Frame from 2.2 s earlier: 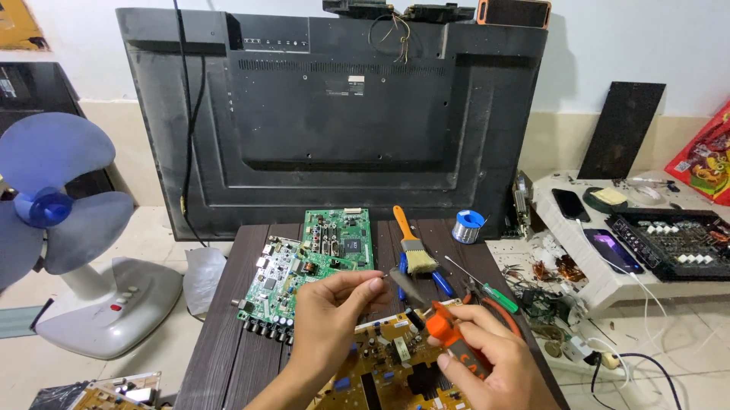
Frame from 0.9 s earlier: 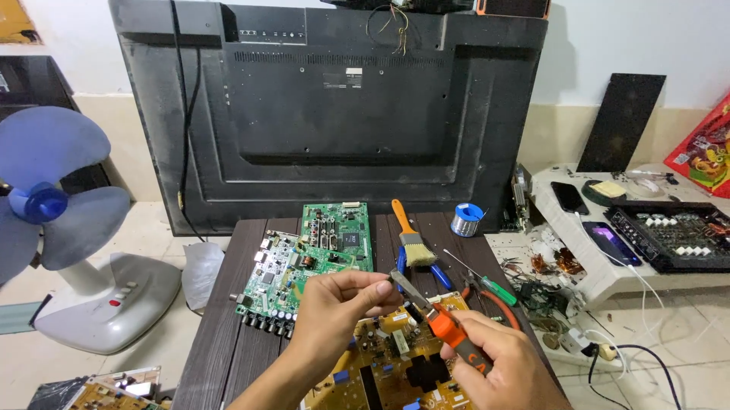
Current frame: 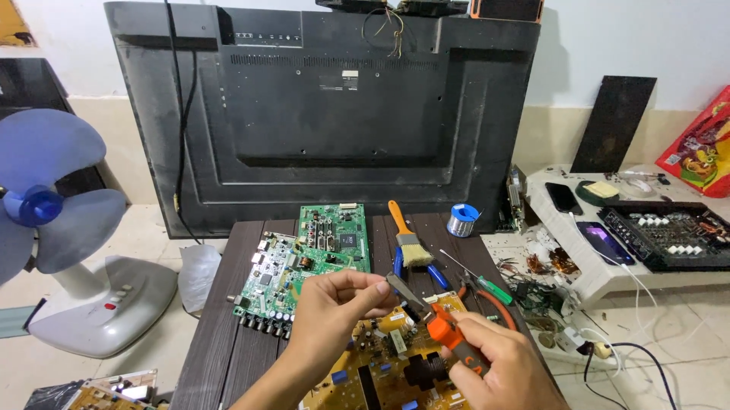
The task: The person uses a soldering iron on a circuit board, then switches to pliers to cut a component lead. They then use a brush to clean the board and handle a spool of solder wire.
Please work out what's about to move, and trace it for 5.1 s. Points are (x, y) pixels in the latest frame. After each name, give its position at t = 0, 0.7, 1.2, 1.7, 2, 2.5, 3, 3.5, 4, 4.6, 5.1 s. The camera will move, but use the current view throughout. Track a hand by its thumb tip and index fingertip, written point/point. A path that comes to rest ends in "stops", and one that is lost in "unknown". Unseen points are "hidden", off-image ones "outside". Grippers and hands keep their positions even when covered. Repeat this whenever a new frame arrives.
orange-handled pliers: (440, 326) (442, 321) (443, 320) (444, 322) (449, 324) (452, 316) (446, 322) (442, 323) (491, 274) (352, 226) (365, 250)
orange-handled paintbrush: (406, 236) (406, 236) (406, 236) (406, 236) (406, 236) (406, 236) (406, 236) (406, 236) (406, 236) (406, 236) (387, 211)
small electronic component: (388, 279) (382, 274) (385, 273) (387, 274) (388, 277) (388, 274) (386, 275) (386, 274) (378, 290) hidden hidden
left hand: (386, 284)/(393, 288) (381, 280)/(387, 279) (384, 281)/(389, 275) (384, 283)/(390, 277) (385, 283)/(392, 283) (383, 282)/(390, 282) (385, 283)/(390, 282) (384, 282)/(389, 277) (375, 296)/(381, 300) (316, 257)/(322, 257) (327, 258)/(332, 260)
right hand: (461, 360)/(444, 351) (464, 357)/(429, 320) (458, 356)/(429, 312) (461, 356)/(434, 325) (470, 357)/(446, 323) (465, 353)/(445, 310) (462, 356)/(438, 327) (455, 358)/(432, 344) (490, 300)/(477, 289) (340, 239)/(359, 258) (380, 231)/(378, 254)

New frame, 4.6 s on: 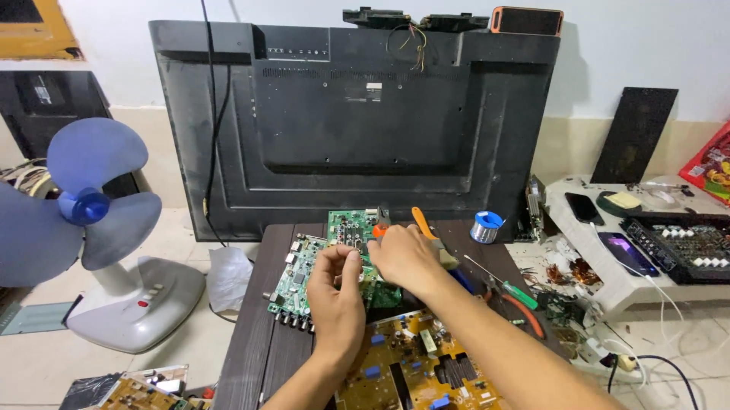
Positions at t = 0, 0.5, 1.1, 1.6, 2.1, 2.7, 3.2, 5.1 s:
orange-handled pliers: (381, 230) (393, 253) stops
orange-handled paintbrush: (429, 235) (419, 215) (478, 228) (502, 337) (525, 402) (525, 356) (520, 348) hidden
yellow-brown circuit board: (416, 368) (416, 368) (439, 376) (433, 383) (434, 373) (435, 380) (438, 382) (445, 383)
left hand: (354, 256)/(358, 257) (364, 257)/(368, 259) (436, 322)/(433, 323) (438, 324)/(433, 323) (437, 324)/(433, 320) (438, 329)/(432, 326) (436, 338)/(432, 333) (470, 366)/(467, 363)
right hand: (372, 241)/(390, 260) (409, 234)/(408, 256) (469, 255)/(481, 224) (474, 360)/(470, 346) outside/(483, 405) (513, 371)/(514, 371) (502, 364)/(507, 370) unknown

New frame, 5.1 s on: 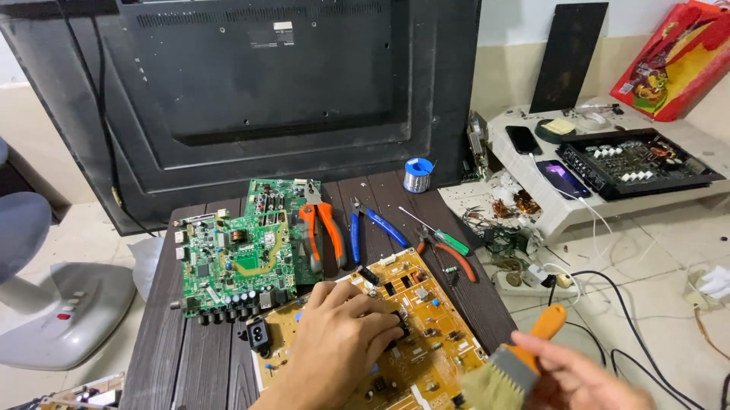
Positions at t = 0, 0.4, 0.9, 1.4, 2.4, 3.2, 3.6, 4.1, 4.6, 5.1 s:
orange-handled paintbrush: hidden (505, 258) (475, 337) stops
blue spool of solder wire: (417, 174) (417, 174) (417, 174) (417, 174) (413, 178) (418, 189) (418, 188) (415, 185) stops
yellow-brown circuit board: (382, 347) (382, 345) (373, 354) (364, 360) (360, 355) (373, 345) (383, 322) stops
left hand: (400, 329)/(398, 326) (403, 329)/(397, 325) (393, 325)/(390, 321) (383, 328)/(386, 326) (378, 334)/(384, 326) (376, 345)/(375, 346) (393, 308)/(392, 311) (408, 195)/(421, 169) (414, 196)/(423, 170) (409, 192)/(419, 169)

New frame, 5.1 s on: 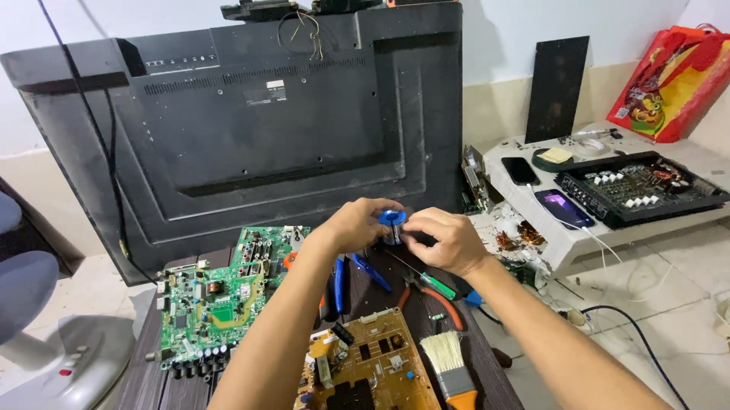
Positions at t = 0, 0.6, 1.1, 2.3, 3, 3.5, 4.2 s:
blue spool of solder wire: (391, 225) (391, 224) (391, 223) (391, 226) (393, 231) (389, 243) (384, 239)
left hand: (388, 234)/(399, 210) (388, 231)/(400, 209) (390, 229)/(399, 208) (383, 231)/(398, 211) (405, 235)/(406, 216) (410, 227)/(412, 218) (355, 209)/(358, 220)
right hand: (405, 233)/(403, 228) (411, 233)/(409, 231) (400, 232)/(399, 231) (410, 228)/(411, 230) (422, 216)/(415, 212) (428, 205)/(425, 174) (393, 294)/(424, 307)

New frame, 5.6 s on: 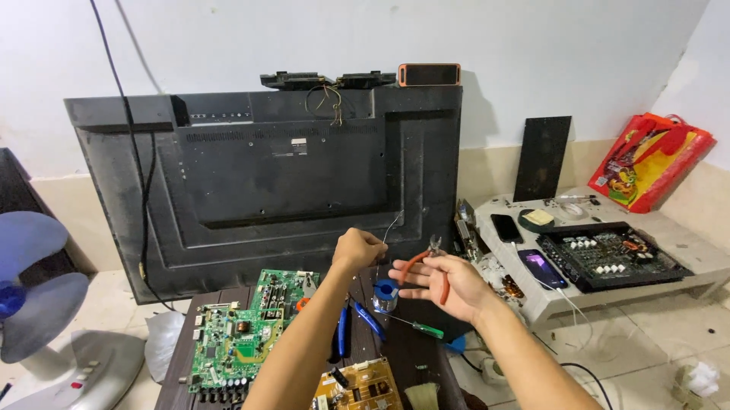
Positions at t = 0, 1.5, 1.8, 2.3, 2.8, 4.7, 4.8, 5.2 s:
orange-handled paintbrush: (423, 399) (423, 399) (423, 399) (423, 399) (423, 399) (423, 399) (423, 399) outside
red-handled wire cutters: (429, 265) (394, 268) (394, 268) (400, 270) (392, 276) hidden hidden hidden
piece of solder wire: (386, 237) (370, 228) (371, 228) (355, 213) (323, 262) hidden hidden hidden
left hand: (383, 248)/(385, 245) (371, 237)/(371, 236) (372, 236)/(372, 236) (356, 224)/(357, 223) (318, 278)/(322, 278) (353, 329)/(353, 326) (355, 331)/(357, 326) (358, 343)/(358, 345)
right hand: (422, 258)/(429, 254) (399, 276)/(396, 266) (399, 275)/(397, 269) (400, 278)/(403, 273) (391, 264)/(397, 267) unknown

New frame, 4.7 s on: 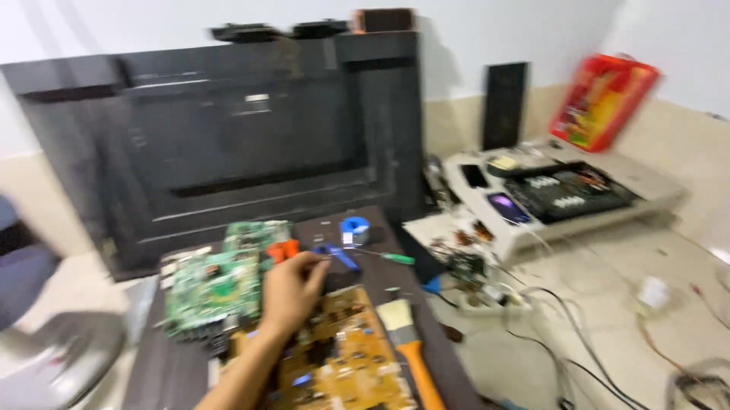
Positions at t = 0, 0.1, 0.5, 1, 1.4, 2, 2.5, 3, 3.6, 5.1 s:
orange-handled paintbrush: (409, 347) (409, 347) (413, 347) (414, 350) (413, 353) (423, 360) (415, 363) (416, 349) (386, 299) (384, 294)
left hand: (326, 266)/(326, 264) (329, 267)/(331, 264) (332, 277)/(333, 280) (329, 302)/(331, 304) (329, 303)/(332, 299) (333, 325)/(342, 324) (331, 325)/(332, 329) (328, 325)/(329, 327) (324, 322)/(325, 328) (317, 334)/(325, 338)

